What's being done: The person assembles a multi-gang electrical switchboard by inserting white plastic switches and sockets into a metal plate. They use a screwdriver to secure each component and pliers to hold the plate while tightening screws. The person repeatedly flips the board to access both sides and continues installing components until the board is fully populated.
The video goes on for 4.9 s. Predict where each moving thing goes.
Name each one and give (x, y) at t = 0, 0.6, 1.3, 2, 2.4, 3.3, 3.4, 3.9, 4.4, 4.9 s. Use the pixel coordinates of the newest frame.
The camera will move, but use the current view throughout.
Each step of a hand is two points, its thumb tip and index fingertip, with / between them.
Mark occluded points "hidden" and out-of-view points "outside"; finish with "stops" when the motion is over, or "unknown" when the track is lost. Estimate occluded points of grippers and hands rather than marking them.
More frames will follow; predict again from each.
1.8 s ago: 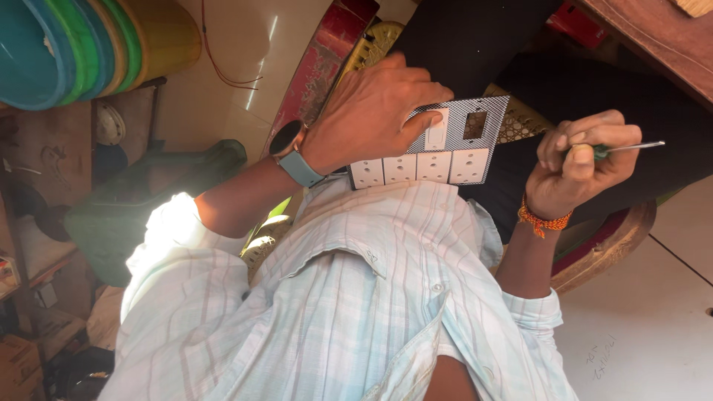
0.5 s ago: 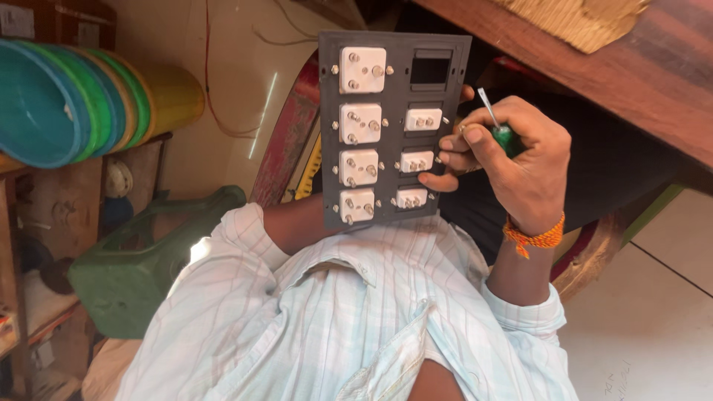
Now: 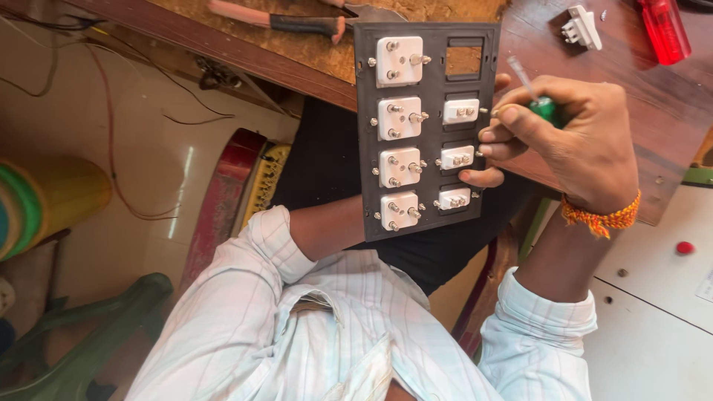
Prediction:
green-handled screwdriver: (537, 100) (539, 92) (533, 81) (528, 85) (538, 94) (532, 117) (527, 115) (512, 105) (512, 107) (564, 121)
right hand: (507, 106)/(499, 108) (508, 101)/(503, 102) (507, 92)/(503, 98) (501, 93)/(497, 97) (509, 95)/(504, 84) (495, 108)/(502, 103) (491, 107)/(502, 101) (491, 102)/(499, 96) (495, 103)/(501, 90) (532, 96)/(543, 98)

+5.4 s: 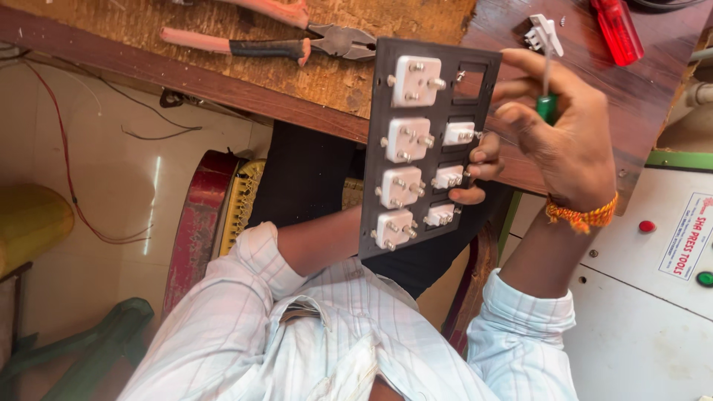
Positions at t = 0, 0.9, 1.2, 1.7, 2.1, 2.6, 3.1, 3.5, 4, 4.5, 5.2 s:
switchboard plate with white switches and sockets: (429, 147) (464, 100) (473, 83) (460, 72) (418, 54) (394, 55) (404, 55) (403, 52) (405, 49) (404, 52) (410, 53)
green-handled screwdriver: (546, 100) (584, 84) (599, 85) (567, 113) (520, 110) (488, 146) (469, 149) (462, 146) (462, 141) (470, 141) (468, 156)
left hand: (429, 123)/(471, 142) (447, 110)/(514, 128) (473, 131)/(502, 137) (485, 129)/(487, 133) (445, 112)/(446, 115) (419, 117)/(419, 118) (419, 121)/(421, 124) (417, 119)/(417, 125) stops
right hand: (499, 114)/(508, 61) (557, 74)/(561, 87) (577, 66)/(579, 80) (546, 91)/(543, 97) (503, 90)/(498, 100) (448, 121)/(465, 108) (431, 112)/(448, 106) (431, 108)/(441, 100) (434, 107)/(440, 101) (425, 114)/(444, 106) (428, 118)/(444, 109)

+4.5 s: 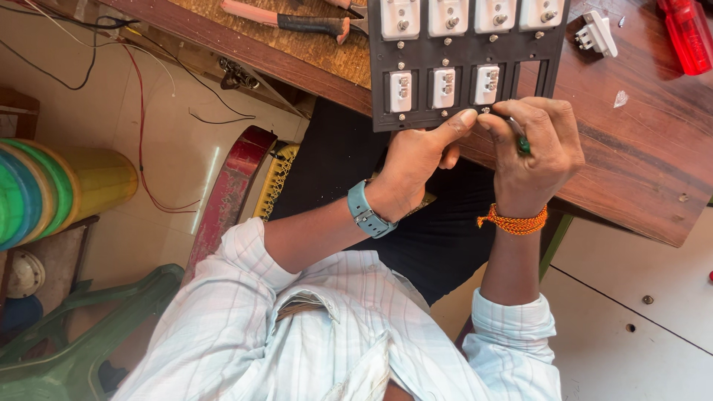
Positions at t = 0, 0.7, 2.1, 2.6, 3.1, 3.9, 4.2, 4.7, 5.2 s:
switchboard plate with white switches and sockets: (467, 46) (473, 48) (464, 50) (466, 50) (464, 51) (461, 54) (466, 57) (476, 62) (484, 167)
green-handled screwdriver: (521, 140) (517, 155) (502, 140) (509, 145) (517, 150) (544, 152) (539, 150) (532, 160) (640, 222)
left hand: (470, 113)/(467, 123) (473, 118)/(471, 126) (469, 117)/(469, 123) (471, 118)/(470, 130) (469, 119)/(468, 128) (466, 120)/(464, 127) (468, 127)/(463, 138) (475, 135)/(471, 143) (458, 294)/(478, 274)
right hand: (479, 109)/(500, 102) (481, 113)/(499, 105) (489, 108)/(492, 107) (486, 111)/(491, 103) (489, 127)/(499, 111) (493, 128)/(528, 101) (515, 114)/(522, 100) (518, 122)/(527, 110) (579, 169)/(588, 161)

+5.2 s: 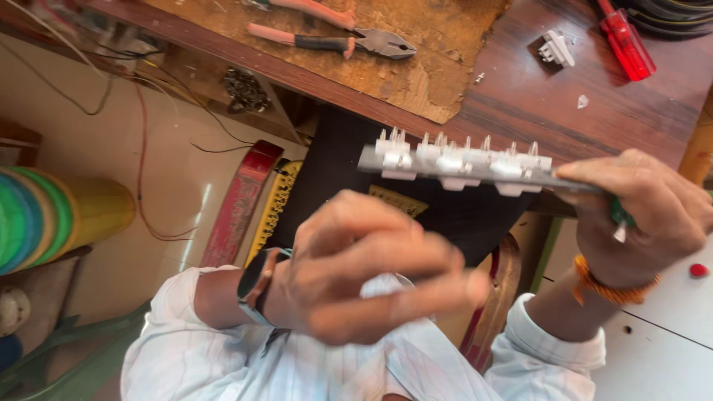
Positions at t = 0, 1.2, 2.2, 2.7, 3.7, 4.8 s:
switchboard plate with white switches and sockets: (474, 173) (357, 205) (490, 173) (488, 172) (481, 178) (479, 179)
green-handled screwdriver: (619, 216) (428, 204) (609, 188) (569, 160) (523, 138) (534, 135)
left hand: (455, 289)/(470, 267) (339, 204)/(350, 173) (486, 143)/(499, 127) (481, 148)/(499, 136) (479, 143)/(489, 130) (477, 141)/(483, 125)
right hand: (560, 170)/(568, 163) (436, 196)/(430, 178) (602, 201)/(700, 202) (554, 158)/(630, 151) (512, 136)/(540, 111) (523, 139)/(544, 112)

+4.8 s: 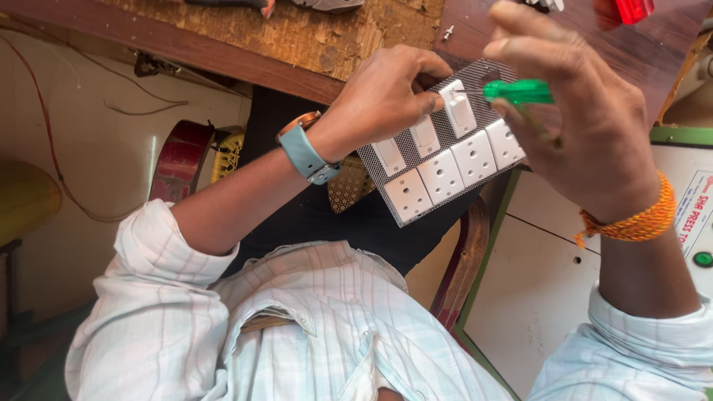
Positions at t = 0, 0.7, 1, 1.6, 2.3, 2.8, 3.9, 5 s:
switchboard plate with white switches and sockets: (443, 143) (446, 137) (449, 140) (450, 140) (450, 140) (450, 139) (448, 141) outside
green-handled screwdriver: (506, 91) (493, 103) (518, 82) (528, 82) (518, 95) (508, 109) (524, 105) hidden
left hand: (440, 98)/(445, 78) (442, 94)/(448, 78) (447, 101)/(451, 84) (450, 101)/(453, 87) (450, 99)/(452, 85) (449, 99)/(451, 84) (449, 100)/(452, 83) (335, 15)/outside
right hand: (493, 96)/(519, 61) (475, 104)/(495, 74) (480, 84)/(515, 37) (498, 96)/(539, 49) (488, 105)/(534, 58) (490, 98)/(525, 64) (502, 106)/(547, 68) (491, 24)/outside

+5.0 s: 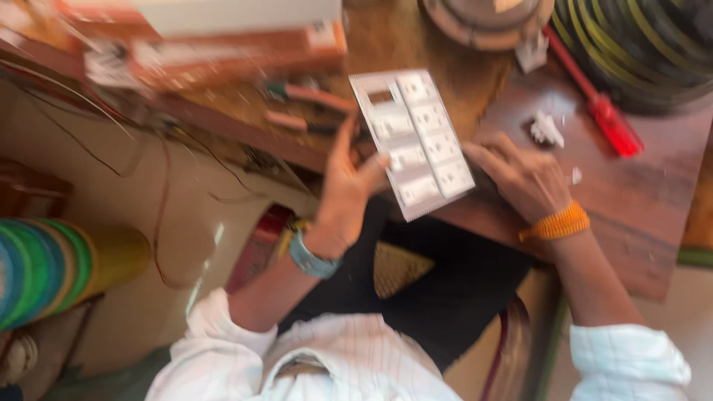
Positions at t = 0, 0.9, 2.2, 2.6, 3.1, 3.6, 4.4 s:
switchboard plate with white switches and sockets: (412, 143) (425, 128) stops
green-handled screwdriver: hidden (533, 170) (541, 177) (577, 195) (570, 188) (507, 244) (510, 170)
small metal screw: hidden hidden (514, 150) hidden hidden hidden (469, 157)
left hand: (388, 159)/(363, 110) (474, 288)/(513, 280) (523, 214)/(565, 194) (519, 188)/(547, 154) (507, 177)/(512, 165) (461, 156)/(466, 162) (463, 160)/(474, 152)
right hand: (491, 166)/(472, 149) (509, 147)/(518, 146) (519, 150)/(523, 145) (544, 176)/(563, 143) (552, 173)/(556, 151) (544, 167)/(540, 161) (509, 175)/(536, 130)

